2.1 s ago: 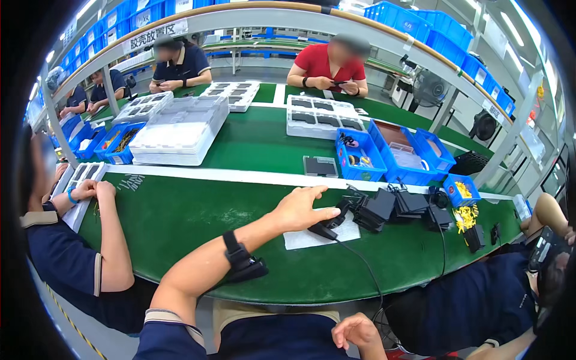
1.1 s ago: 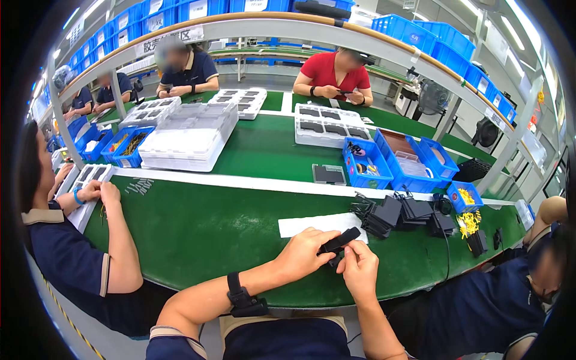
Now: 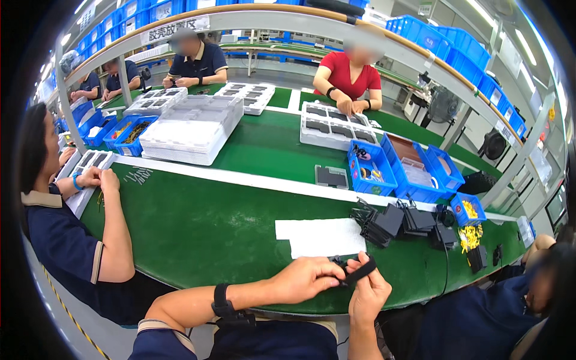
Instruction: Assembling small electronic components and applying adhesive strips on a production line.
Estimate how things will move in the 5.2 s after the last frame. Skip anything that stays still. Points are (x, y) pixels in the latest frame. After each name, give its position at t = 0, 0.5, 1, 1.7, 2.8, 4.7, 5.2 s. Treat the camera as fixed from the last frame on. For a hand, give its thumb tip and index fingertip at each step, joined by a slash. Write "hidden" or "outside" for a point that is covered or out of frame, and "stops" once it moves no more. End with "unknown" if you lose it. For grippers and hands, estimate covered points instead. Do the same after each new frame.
black wrist strap with camera: (351, 271) (352, 277) (354, 286) (366, 288) (367, 290) (355, 288) (351, 271)
left hand: (337, 283)/(343, 275) (346, 290)/(353, 284) (351, 308)/(358, 302) (367, 301)/(360, 290) (365, 288)/(364, 279) (369, 266)/(368, 264) (350, 281)/(331, 254)
right hand: (359, 266)/(360, 253) (372, 282)/(384, 229) (406, 292)/(409, 212) (295, 205)/(295, 201) (308, 201)/(308, 204) (295, 223)/(301, 222) (307, 188)/(314, 187)

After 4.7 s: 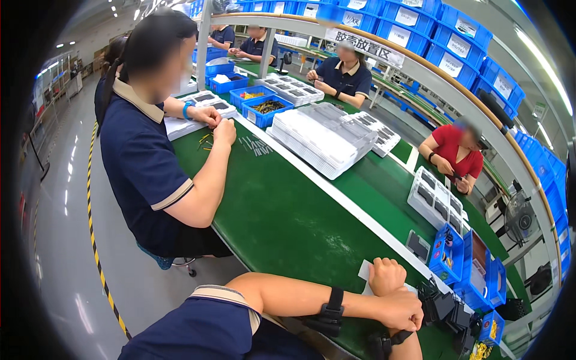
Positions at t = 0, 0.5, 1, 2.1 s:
black wrist strap with camera: (385, 344) (395, 328) (385, 334) (385, 338)
left hand: (408, 332)/(409, 329) (392, 336)/(387, 307) (393, 333)/(391, 336) (393, 341)/(394, 343)
right hand: (370, 266)/(376, 268) (399, 243)/(404, 246) (404, 247)/(403, 251) (394, 244)/(394, 244)

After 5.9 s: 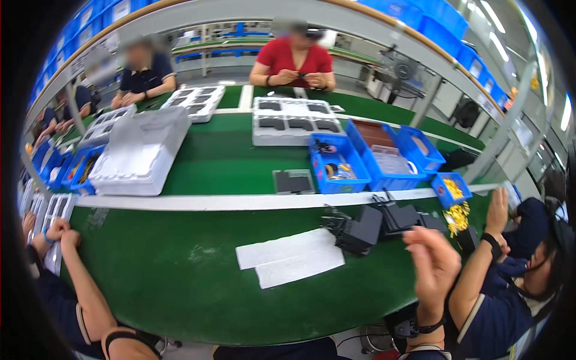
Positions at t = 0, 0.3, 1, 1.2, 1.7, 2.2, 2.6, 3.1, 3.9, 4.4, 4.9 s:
stack of black panels with flex cables: (361, 229) (361, 229) (352, 231) (354, 229) (356, 231) (340, 226) (342, 229) (344, 227) (342, 226) stops
right hand: (418, 248)/(416, 232) (377, 256)/(377, 243) (360, 260)/(364, 242) (358, 260)/(363, 243) (364, 262)/(368, 246) (349, 263)/(355, 243) (350, 258)/(357, 236) (348, 257)/(356, 239) unknown

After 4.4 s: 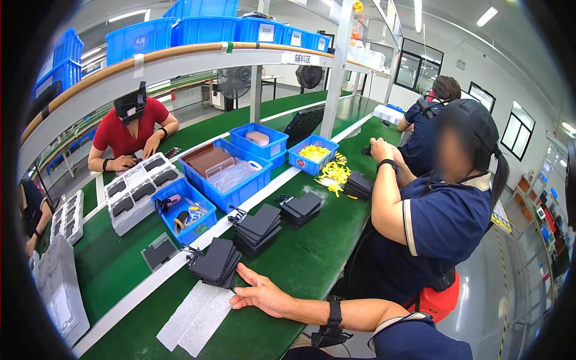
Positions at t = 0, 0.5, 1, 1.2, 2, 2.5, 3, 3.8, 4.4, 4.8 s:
stack of black panels with flex cables: (217, 263) (215, 262) (222, 264) (229, 262) (209, 265) (202, 267) (202, 267) (200, 267) (210, 264) (209, 263)
right hand: (236, 288)/(238, 266) (233, 292)/(236, 268) (248, 289)/(243, 263) (255, 285)/(247, 261) (244, 291)/(224, 277) (231, 289)/(228, 276) (233, 290)/(228, 275) (230, 293)/(226, 278) (248, 279)/(254, 254) (230, 251)/(232, 249)

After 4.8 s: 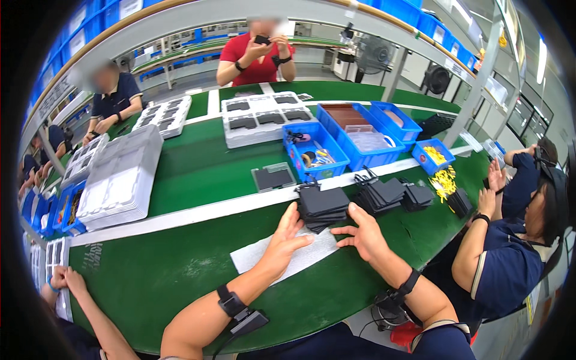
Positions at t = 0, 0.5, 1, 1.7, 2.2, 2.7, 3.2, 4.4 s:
stack of black panels with flex cables: (323, 207) (319, 205) (300, 211) (295, 210) (287, 213) (296, 214) (299, 212) (303, 214)
left hand: (310, 239)/(293, 202) (317, 233)/(292, 196) (299, 226)/(276, 200) (268, 243)/(250, 209) (241, 248)/(237, 228) (257, 248)/(259, 230) (261, 248)/(262, 233) (261, 256)/(265, 239)
right hand: (350, 205)/(344, 204) (343, 201)/(332, 208) (319, 229)/(314, 214) (299, 228)/(295, 173) (303, 236)/(279, 190) (307, 236)/(300, 185) (317, 230)/(309, 183) (318, 223)/(316, 189)

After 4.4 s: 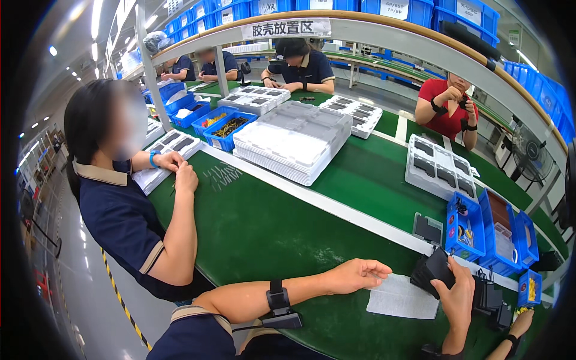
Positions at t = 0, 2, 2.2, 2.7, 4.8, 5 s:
left hand: (380, 283)/(390, 272) (385, 294)/(388, 288) (385, 292)/(388, 286) (384, 292)/(386, 286) (379, 278)/(381, 279) (378, 279)/(381, 278)
right hand: (434, 287)/(452, 260) (401, 290)/(407, 278) (403, 288)/(411, 273) (398, 291)/(406, 274) (396, 283)/(393, 280) (392, 286)/(392, 283)

